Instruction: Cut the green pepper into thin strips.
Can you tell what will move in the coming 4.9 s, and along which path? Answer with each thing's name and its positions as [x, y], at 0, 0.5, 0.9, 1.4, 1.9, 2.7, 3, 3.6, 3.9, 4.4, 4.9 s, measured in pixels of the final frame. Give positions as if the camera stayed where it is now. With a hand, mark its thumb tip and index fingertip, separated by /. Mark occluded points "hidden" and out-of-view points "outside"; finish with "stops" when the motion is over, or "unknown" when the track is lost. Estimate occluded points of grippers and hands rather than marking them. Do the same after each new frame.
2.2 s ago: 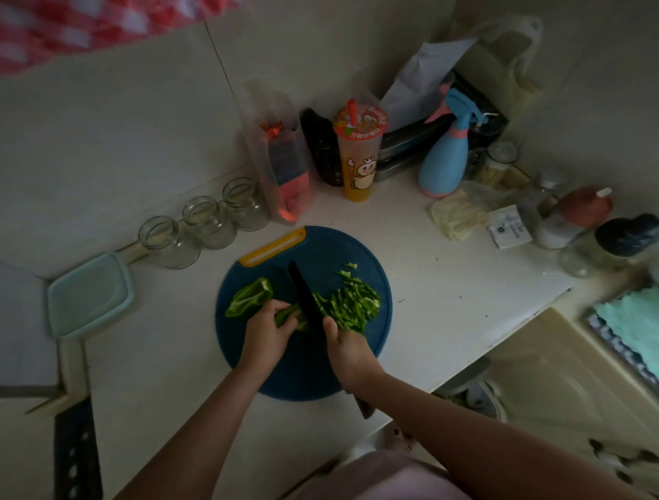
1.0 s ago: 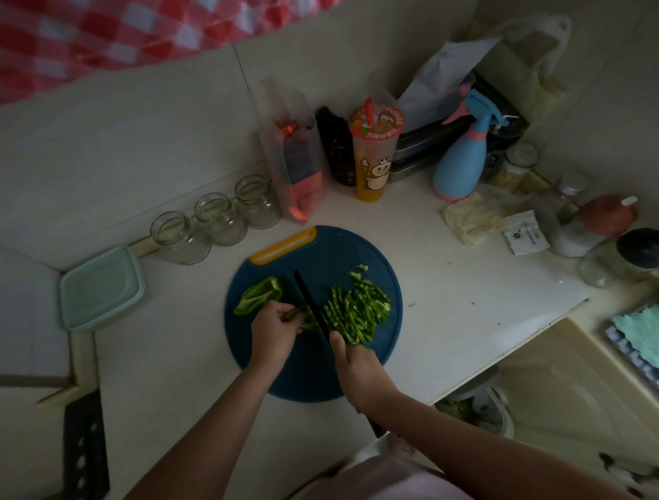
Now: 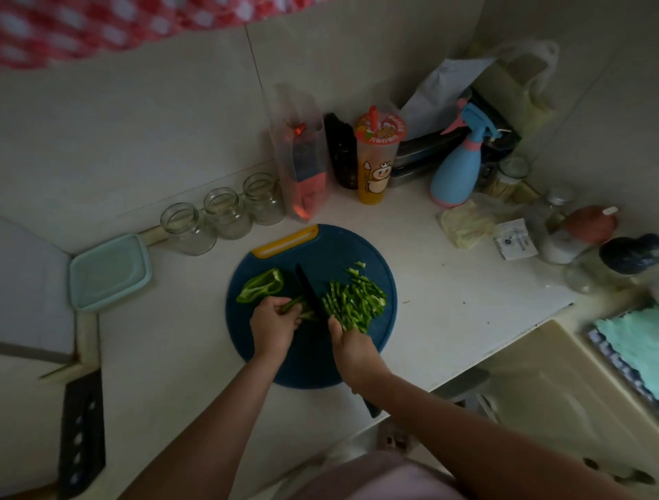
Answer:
narrow green pepper piece: [292, 307] [297, 306] [298, 305] [293, 305] [294, 304] [301, 307] [301, 309] [296, 305] [306, 308] stops
right hand: [332, 315]/[333, 353] [330, 318]/[340, 360] [329, 315]/[336, 357] [316, 315]/[314, 351] [333, 310]/[330, 349] [327, 313]/[331, 359] [324, 312]/[326, 349] [326, 306]/[320, 342] [335, 315]/[339, 358] [328, 320]/[338, 362] [328, 315]/[330, 357]

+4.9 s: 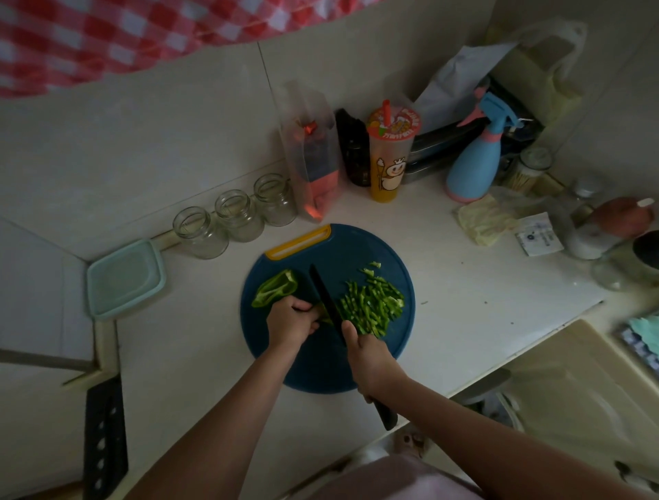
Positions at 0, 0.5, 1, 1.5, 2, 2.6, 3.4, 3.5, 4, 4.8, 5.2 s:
black kitchen knife: [332, 310] [322, 294] [328, 303] [331, 309] [329, 308] [326, 301] [330, 313] stops
right hand: [345, 319]/[349, 362] [336, 301]/[330, 333] [341, 315]/[347, 360] [344, 320]/[350, 365] [339, 317]/[344, 359] [341, 308]/[336, 347] [344, 322]/[355, 366] [343, 321]/[352, 365] [332, 324]/[341, 354] [344, 318]/[352, 358] [341, 319]/[349, 363]

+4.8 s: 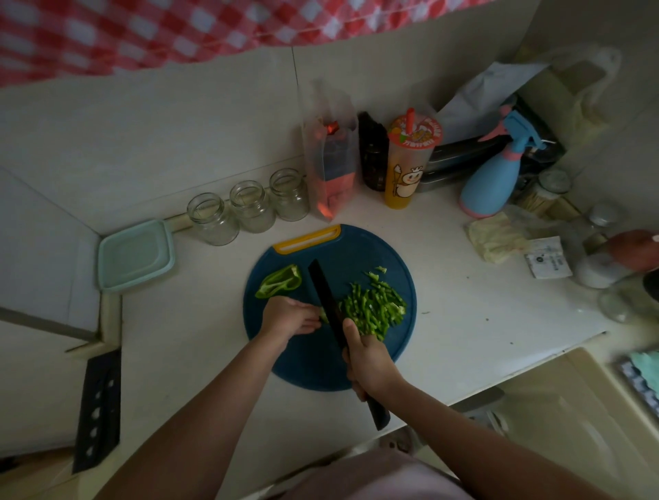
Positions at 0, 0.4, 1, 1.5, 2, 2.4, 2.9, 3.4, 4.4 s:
black kitchen knife: [331, 308] [328, 310] [322, 303] [347, 287] [338, 297] [335, 304] [319, 320] [311, 324] [320, 317]
hollow green pepper half: [279, 281] [279, 281] [279, 281] [279, 281] [282, 278] [283, 288] [297, 311] [293, 315] [296, 318]
left hand: [319, 311]/[316, 314] [318, 313]/[316, 314] [319, 311]/[315, 321] [332, 301]/[330, 305] [290, 288]/[280, 266] [294, 307]/[280, 277] [312, 328]/[296, 295] [308, 325]/[291, 309] [315, 331]/[298, 306]
right hand: [344, 319]/[349, 359] [341, 319]/[344, 364] [332, 316]/[327, 347] [360, 298]/[358, 343] [349, 308]/[352, 346] [346, 316]/[352, 363] [330, 333]/[341, 374] [315, 338]/[328, 357] [329, 333]/[344, 371]

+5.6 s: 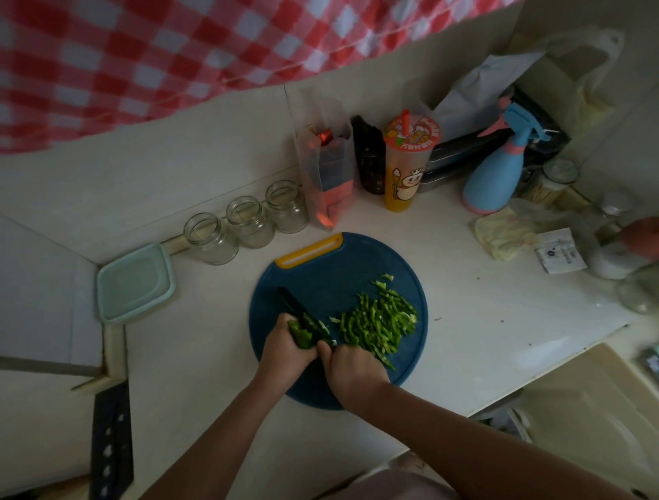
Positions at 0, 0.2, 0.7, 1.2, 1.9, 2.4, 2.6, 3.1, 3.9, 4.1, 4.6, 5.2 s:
black kitchen knife: [317, 328] [312, 319] [335, 341] [330, 355] [315, 334] [333, 335] [327, 348] [327, 351] [319, 326] [332, 332] [327, 354] [323, 352]
hollow green pepper half: [301, 333] [300, 333] [306, 344] [303, 346] [302, 348] [307, 345] [304, 348] [303, 349] [303, 349] [306, 348] [304, 351] [304, 354]
left hand: [324, 344]/[304, 329] [325, 340]/[304, 324] [327, 358]/[307, 333] [329, 356]/[306, 339] [325, 350]/[305, 338] [330, 355]/[304, 334] stops
right hand: [318, 340]/[331, 364] [320, 334]/[327, 350] [348, 358]/[353, 383] [341, 372]/[353, 400] [321, 347]/[332, 371] [349, 345]/[361, 385] [342, 361]/[360, 400] [338, 368]/[350, 389] [335, 341]/[336, 356] [348, 343]/[360, 384] [342, 365]/[364, 402] [333, 366]/[350, 377]

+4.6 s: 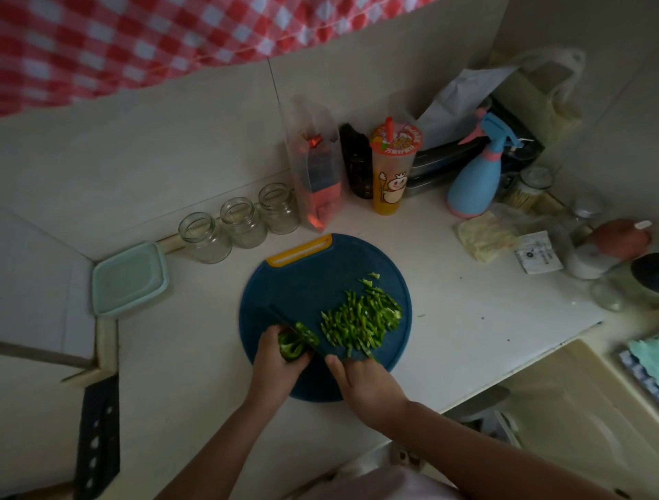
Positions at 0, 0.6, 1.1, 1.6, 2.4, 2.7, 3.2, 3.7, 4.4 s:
black kitchen knife: [312, 344] [309, 343] [297, 329] [317, 332] [315, 348] [311, 348] [307, 341] [291, 329] [318, 342]
left hand: [311, 351]/[294, 331] [313, 351]/[292, 330] [309, 348]/[291, 337] [316, 354]/[297, 333] [317, 354]/[291, 335] [316, 356]/[292, 339] [318, 356]/[292, 339] [307, 350]/[288, 343] [318, 358]/[293, 332]
right hand: [327, 355]/[346, 390] [318, 356]/[335, 369] [302, 341]/[321, 359] [344, 344]/[345, 333] [329, 359]/[350, 392] [327, 360]/[347, 392] [324, 353]/[324, 350] [294, 340]/[314, 365] [331, 354]/[356, 391]

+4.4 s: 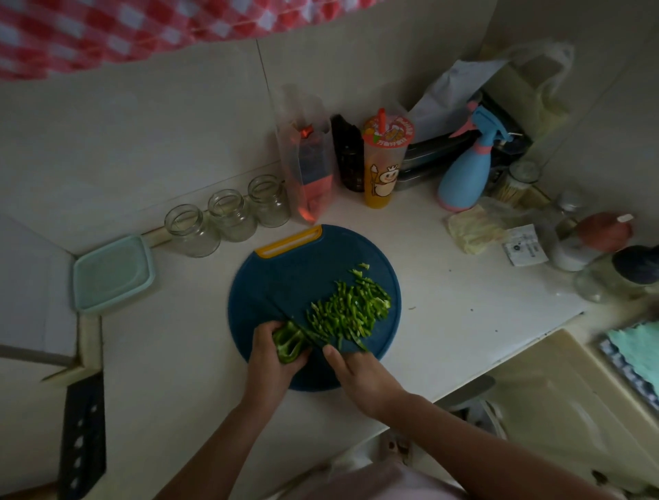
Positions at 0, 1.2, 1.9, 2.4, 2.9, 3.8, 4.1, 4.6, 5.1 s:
black kitchen knife: [310, 336] [299, 328] [300, 320] [299, 321] [296, 342] [285, 340] [288, 338] [291, 340] [288, 318]
hollow green pepper half: [289, 341] [288, 342] [283, 337] [286, 344] [287, 346] [284, 355] [287, 354] [287, 354] [288, 347]
left hand: [310, 352]/[285, 326] [310, 353]/[285, 332] [300, 345]/[281, 321] [300, 353]/[283, 327] [295, 355]/[279, 330] [292, 353]/[286, 344] [296, 353]/[283, 338] [294, 358]/[284, 333] [295, 358]/[277, 327]
right hand: [323, 348]/[348, 384] [313, 340]/[313, 350] [314, 323]/[329, 363] [316, 324]/[334, 366] [311, 353]/[336, 386] [297, 346]/[311, 371] [301, 343]/[315, 370] [302, 346]/[308, 366] [305, 323]/[310, 345]

